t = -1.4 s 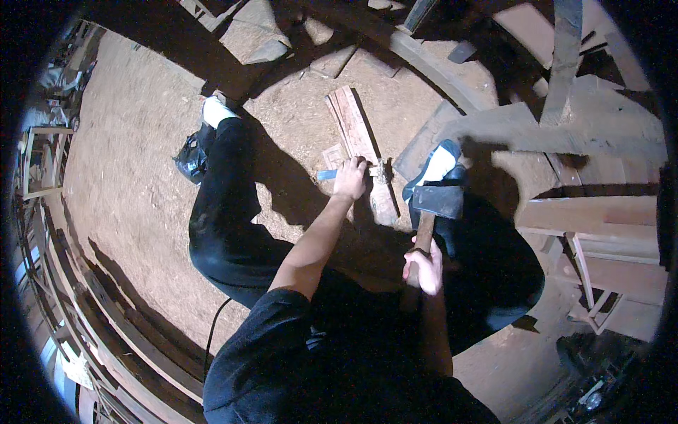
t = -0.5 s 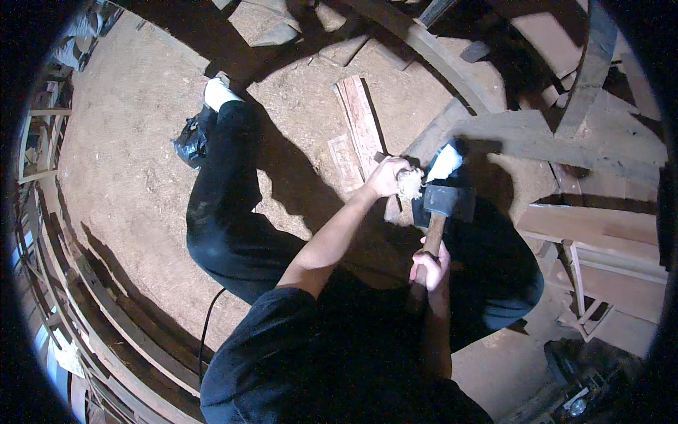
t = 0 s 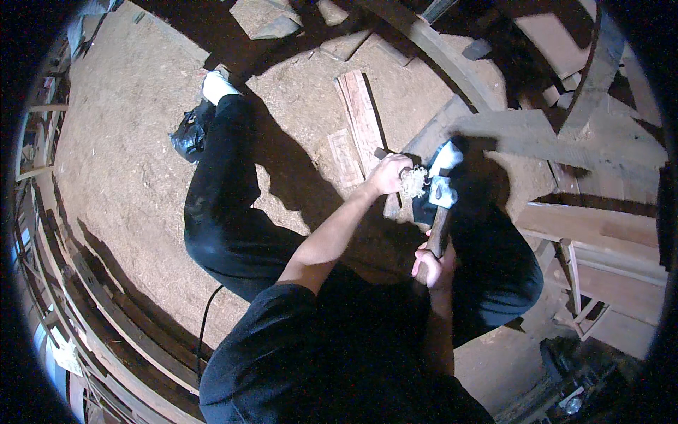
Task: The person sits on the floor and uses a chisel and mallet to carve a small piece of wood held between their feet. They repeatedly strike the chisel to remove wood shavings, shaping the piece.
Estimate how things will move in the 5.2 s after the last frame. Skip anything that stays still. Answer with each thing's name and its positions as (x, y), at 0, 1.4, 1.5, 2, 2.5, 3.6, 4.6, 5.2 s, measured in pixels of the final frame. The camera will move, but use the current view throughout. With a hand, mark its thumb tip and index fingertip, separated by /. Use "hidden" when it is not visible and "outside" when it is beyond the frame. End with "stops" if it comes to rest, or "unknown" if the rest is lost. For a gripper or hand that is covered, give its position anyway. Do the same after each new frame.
chisel with frayed wooden handle: (400, 172) (405, 164) (406, 163) (393, 156) (403, 168) (399, 180) stops
hatchet with wooden handle: (442, 214) (438, 214) (439, 215) (437, 214) (435, 197) (438, 213) (437, 217) (448, 216)
left hand: (411, 179)/(408, 171) (417, 172)/(420, 167) (419, 169)/(421, 163) (407, 157)/(411, 155) (416, 174)/(412, 166) (410, 192)/(408, 183) (411, 188)/(405, 182) (408, 186)/(403, 180)
right hand: (421, 251)/(429, 233) (419, 253)/(426, 235) (418, 255)/(425, 235) (418, 254)/(424, 234) (416, 237)/(423, 225) (413, 245)/(422, 231) stops

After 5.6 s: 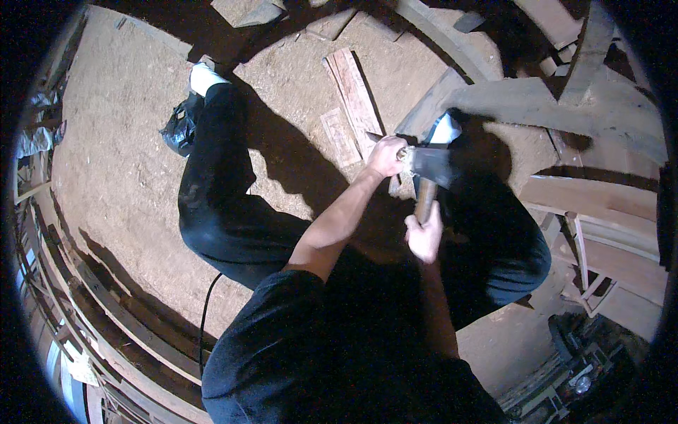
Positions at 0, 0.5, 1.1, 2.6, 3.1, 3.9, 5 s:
chisel with frayed wooden handle: (395, 152) (394, 152) (394, 151) (396, 133) stops
hatchet with wooden handle: (431, 183) (439, 182) (433, 184) (478, 185) (465, 173) (440, 170) (475, 176)
left hand: (406, 159)/(403, 151) (402, 160)/(400, 152) (405, 161)/(399, 154) (410, 141)/(400, 133) stops
right hand: (413, 217)/(423, 204) (415, 217)/(420, 206) (407, 220)/(417, 208) (436, 212)/(451, 197) (418, 201)/(429, 194) (413, 206)/(424, 192) (425, 202)/(438, 190)

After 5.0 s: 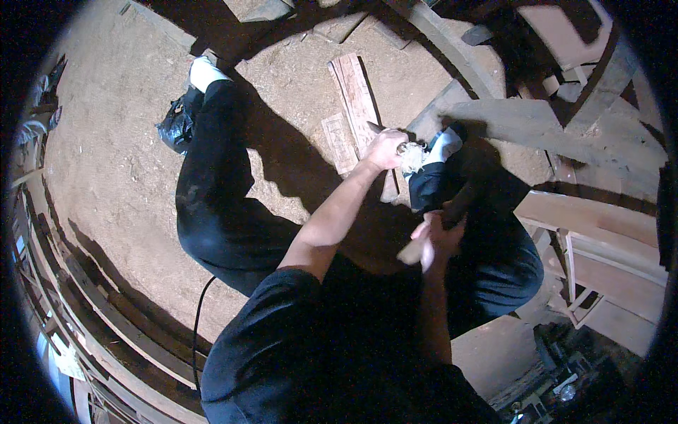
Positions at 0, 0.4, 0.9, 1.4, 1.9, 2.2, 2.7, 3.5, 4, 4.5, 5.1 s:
chisel with frayed wooden handle: (397, 146) (397, 148) (395, 148) (393, 147) (395, 149) (396, 144) (382, 136) (391, 132) stops
hatchet with wooden handle: (475, 193) (459, 192) (429, 186) (435, 187) (444, 225) (460, 206) (438, 220) (433, 169) (431, 168) (450, 171) (429, 172)
left hand: (410, 153)/(401, 146) (409, 159)/(403, 148) (408, 159)/(402, 149) (406, 155)/(399, 147) (407, 157)/(400, 150) (410, 151)/(399, 144) (398, 144)/(388, 136) (403, 142)/(399, 134) stops
right hand: (423, 216)/(436, 204) (412, 219)/(420, 211) (408, 218)/(416, 208) (412, 227)/(421, 213) (420, 255)/(435, 243) (431, 235)/(440, 229) (417, 260)/(432, 242) (409, 210)/(422, 191) (406, 209)/(418, 192) (418, 207)/(430, 194) (404, 210)/(415, 199)

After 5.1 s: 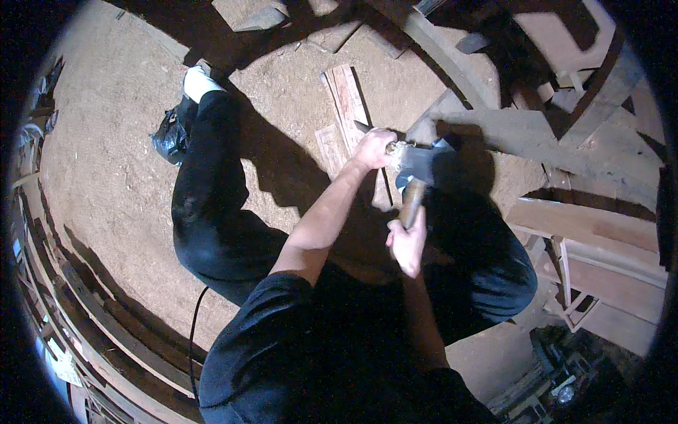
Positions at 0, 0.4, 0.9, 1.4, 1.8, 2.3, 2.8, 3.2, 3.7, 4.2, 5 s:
hatchet with wooden handle: (422, 183) (422, 180) (437, 181) (457, 188) (454, 185) (431, 183) (426, 183) (424, 182) (446, 186) stops
right hand: (397, 221)/(408, 210) (399, 222)/(410, 206) (408, 221)/(419, 204) (414, 221)/(426, 206) (411, 216)/(426, 202) (398, 222)/(409, 205) (401, 222)/(410, 206) (400, 223)/(410, 207) (412, 218)/(424, 206) (400, 223)/(412, 207) (401, 223)/(410, 211)

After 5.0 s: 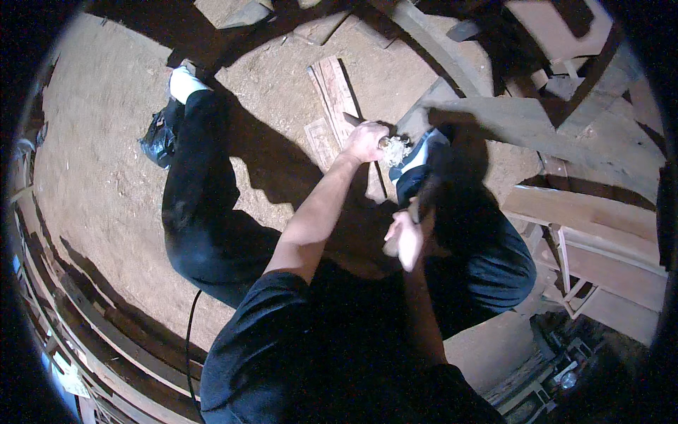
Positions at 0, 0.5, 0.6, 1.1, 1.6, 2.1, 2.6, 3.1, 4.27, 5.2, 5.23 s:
chisel with frayed wooden handle: (377, 139) (372, 139) (373, 140) (370, 138) (373, 138) (374, 142) (342, 159) (368, 137) (353, 139) (299, 115) (300, 114)
hatchet with wooden handle: (439, 180) (416, 178) (422, 178) (438, 178) (440, 182) (421, 198) (404, 198) (412, 201) (409, 198) (405, 204) (405, 202)
left hand: (381, 149)/(379, 140) (383, 150)/(380, 139) (381, 151)/(380, 139) (381, 147)/(377, 138) (383, 146)/(378, 138) (389, 152)/(380, 142) (349, 154)/(354, 148) (384, 138)/(375, 133) (367, 137)/(371, 134) (306, 114)/(306, 108) (310, 115)/(309, 108)
right hand: (395, 217)/(403, 204) (392, 219)/(402, 203) (397, 221)/(407, 204) (396, 217)/(408, 204) (399, 214)/(410, 198) (396, 238)/(402, 221) (382, 241)/(384, 223) (390, 240)/(395, 222) (391, 237)/(391, 221) (388, 242)/(389, 225) (388, 242)/(389, 224)

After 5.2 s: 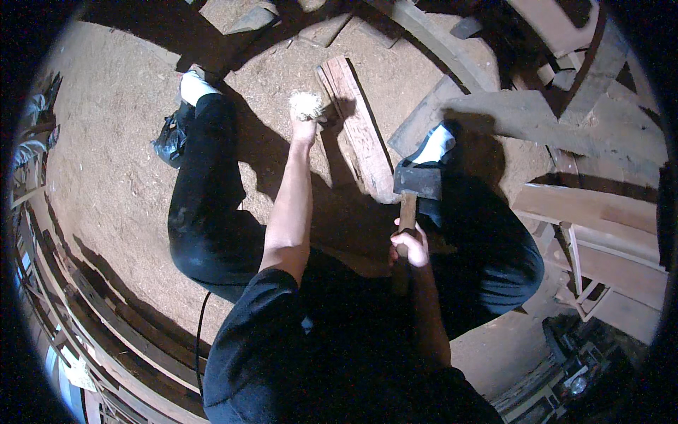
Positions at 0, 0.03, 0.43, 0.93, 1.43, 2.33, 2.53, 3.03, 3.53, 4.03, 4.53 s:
chisel with frayed wooden handle: (306, 111) (307, 110) (322, 123) (359, 164) (351, 133) (321, 148) (322, 146) (344, 134) (359, 145) (347, 136) (352, 141)
hatchet with wooden handle: (412, 197) (412, 196) (407, 192) (406, 191) (407, 191) (404, 192) (403, 191) (405, 191) (410, 188) (408, 180) (396, 171)
left hand: (313, 110)/(313, 104) (317, 111)/(316, 104) (333, 119)/(336, 120) (366, 165)/(370, 161) (363, 130)/(363, 128) (336, 146)/(321, 132) (342, 148)/(327, 130) (356, 134)/(355, 122) (370, 143)/(366, 137) (357, 137)/(352, 131) (368, 145)/(363, 141)
right hand: (395, 236)/(396, 219) (395, 235)/(396, 218) (391, 229)/(392, 214) (391, 230)/(392, 214) (391, 230)/(391, 214) (389, 230)/(390, 214) (389, 231)/(389, 215) (391, 231)/(391, 215) (394, 231)/(395, 212) (387, 226)/(395, 211) (378, 216)/(384, 202)

